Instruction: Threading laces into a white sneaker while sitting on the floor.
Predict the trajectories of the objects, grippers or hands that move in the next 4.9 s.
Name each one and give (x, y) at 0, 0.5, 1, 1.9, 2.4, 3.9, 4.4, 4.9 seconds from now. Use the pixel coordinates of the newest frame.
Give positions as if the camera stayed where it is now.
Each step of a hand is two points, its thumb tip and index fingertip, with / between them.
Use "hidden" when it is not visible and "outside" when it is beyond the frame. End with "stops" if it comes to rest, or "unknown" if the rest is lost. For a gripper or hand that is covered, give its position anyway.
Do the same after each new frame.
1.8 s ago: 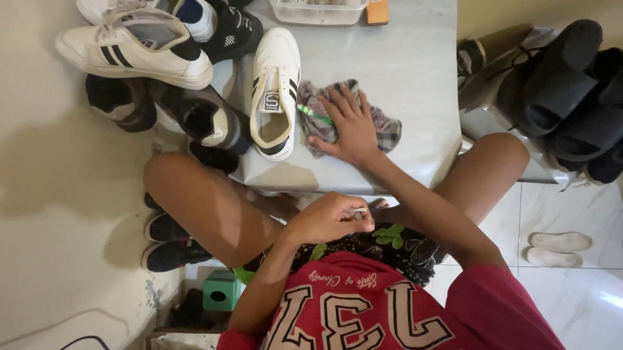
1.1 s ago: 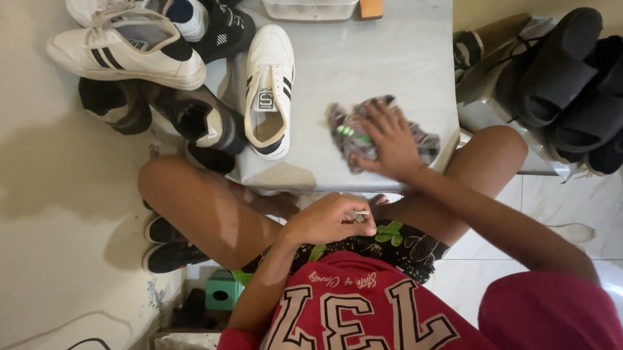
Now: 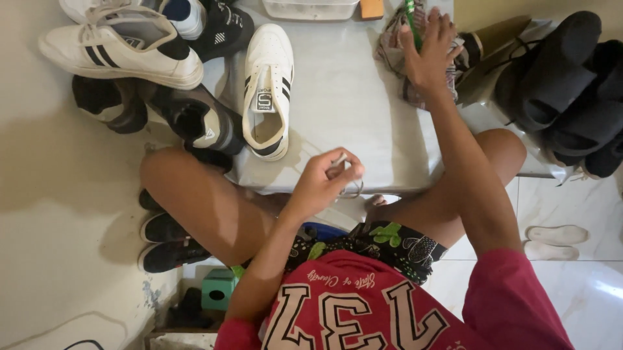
white shoelace: (350, 185) (343, 172) (377, 121) (360, 143) (354, 139) (360, 123) stops
left hand: (362, 170)/(363, 169) (351, 127)/(350, 126) (207, 143)/(233, 153) (180, 150)/(212, 168) (174, 156)/(196, 157) (357, 165)/(349, 111) (357, 163)/(349, 109) (359, 171)/(355, 137)
right hand: (403, 34)/(434, 9) (346, 146)/(348, 139) (501, 75)/(501, 46) (526, 79)/(520, 91) (490, 85)/(477, 80) (357, 159)/(351, 150) (356, 163)/(351, 157) (375, 136)/(371, 141)

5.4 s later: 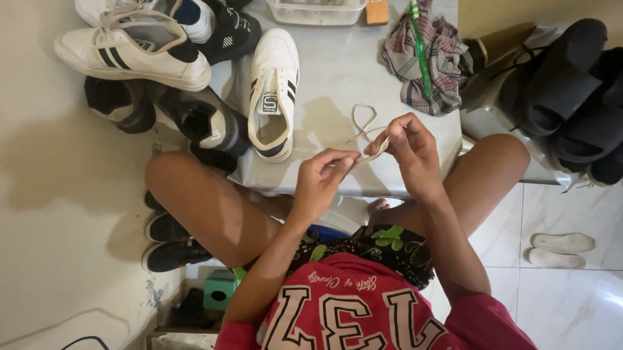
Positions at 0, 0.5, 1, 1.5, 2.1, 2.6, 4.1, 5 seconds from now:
plaid cloth: (423, 59) (423, 59) (423, 59) (423, 59) (423, 59) (423, 59) (436, 49) (432, 60)
white shoelace: (365, 131) (366, 136) (345, 161) (344, 156) (346, 156) (370, 146) (376, 135) (376, 138)
white sneaker with black stripes: (274, 94) (274, 94) (274, 94) (274, 95) (282, 98) (313, 98) (328, 102) (328, 102)
left hand: (352, 160)/(357, 155) (357, 163)/(356, 160) (325, 138)/(326, 137) (290, 107)/(285, 119) (329, 128)/(304, 136) (354, 144)/(330, 138) (449, 91)/(433, 62) (451, 185)/(452, 165)
right hand: (395, 127)/(387, 135) (397, 122)/(391, 130) (341, 122)/(345, 124) (326, 132)/(327, 133) (344, 137)/(344, 141) (404, 118)/(403, 114) (452, 105)/(438, 97) (461, 103)/(468, 95)

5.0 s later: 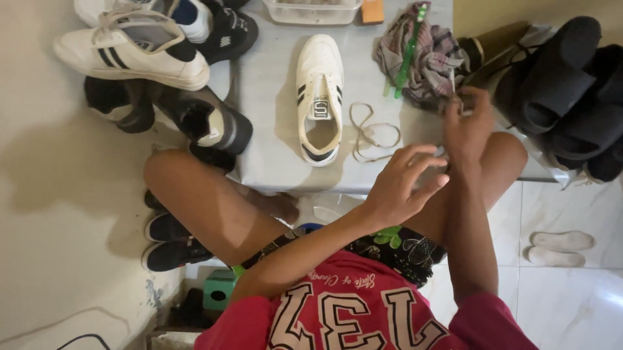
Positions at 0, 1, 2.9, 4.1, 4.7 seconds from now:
white shoelace: (372, 136) (377, 132) (341, 125) (356, 128) (354, 127)
left hand: (445, 182)/(446, 163) (392, 155)/(388, 148) unknown
right hand: (456, 100)/(463, 92) (396, 148)/(406, 140) (378, 76)/(377, 67) (340, 69)/(343, 72) (345, 78)/(339, 75)

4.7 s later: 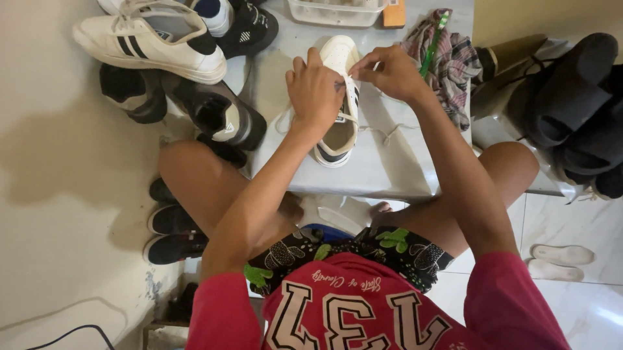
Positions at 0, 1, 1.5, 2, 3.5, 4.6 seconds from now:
white shoelace: (365, 126) (364, 126) (363, 126) (352, 117) (350, 94) (351, 92)
left hand: (338, 87)/(338, 85) (338, 84)/(338, 88) (337, 81)/(337, 83) (337, 88)/(340, 92) (330, 85)/(329, 73) (337, 83)/(334, 75)
right hand: (359, 76)/(354, 73) (356, 80)/(349, 78) (362, 78)/(350, 79) (347, 99)/(362, 62) (343, 95)/(358, 100) (350, 99)/(360, 110)

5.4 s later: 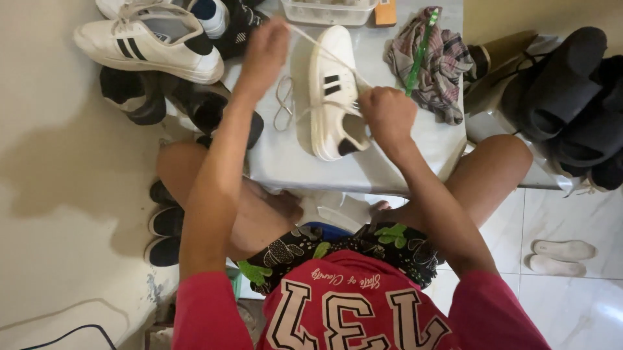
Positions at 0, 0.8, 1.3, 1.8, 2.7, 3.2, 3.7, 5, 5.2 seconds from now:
plaid cloth: (431, 64) (431, 64) (425, 47) (426, 51) (418, 71) (368, 78) (372, 81) (388, 78) (388, 78)
green toothbrush: (421, 53) (421, 53) (419, 48) (416, 25) (391, 14) stops
white shoelace: (331, 63) (314, 72) (327, 82) (324, 80) (337, 80) (330, 81) (332, 82) (377, 78) (383, 84)
left hand: (285, 35)/(287, 29) (231, 42)/(244, 40) (273, 95)/(275, 103) (266, 97)/(268, 99) (325, 91)/(316, 73) (329, 93)/(319, 67) (331, 90)/(324, 72) (358, 99)/(346, 60) (391, 100)/(369, 74)
right hand: (369, 95)/(376, 105) (422, 90)/(429, 77) (410, 72)/(437, 68) (413, 48)/(428, 38) (420, 77)/(432, 57) (363, 84)/(352, 68) (363, 77)/(362, 68) (414, 71)/(409, 57) (394, 95)/(389, 72)

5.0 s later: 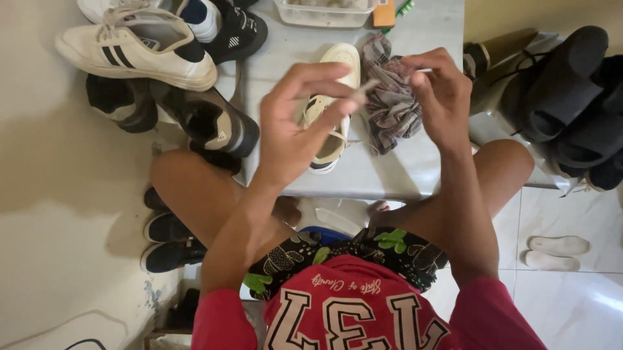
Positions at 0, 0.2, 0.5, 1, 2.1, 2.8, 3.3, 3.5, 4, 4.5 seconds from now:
plaid cloth: (391, 95) (391, 95) (391, 95) (391, 95) (391, 95) (395, 78) (354, 76) (344, 72) (371, 94) (357, 98)
white shoelace: (375, 86) (381, 93) (380, 88) (336, 87) (304, 65) (292, 83) (314, 83) stops
left hand: (356, 109)/(344, 71) (390, 110)/(367, 84) (357, 100)/(337, 105) (327, 85)/(330, 86) (218, 7)/(223, 19) (290, 66)/(278, 73) (317, 87)/(305, 86) (320, 91)/(310, 88) stops
right hand: (411, 77)/(406, 62) (392, 103)/(387, 80) (433, 70)/(421, 68) (369, 98)/(370, 83) (349, 119)/(358, 114) (372, 103)/(400, 85) (347, 70)/(340, 54) (337, 84)/(328, 74) (388, 81)/(378, 83) (352, 100)/(349, 101)

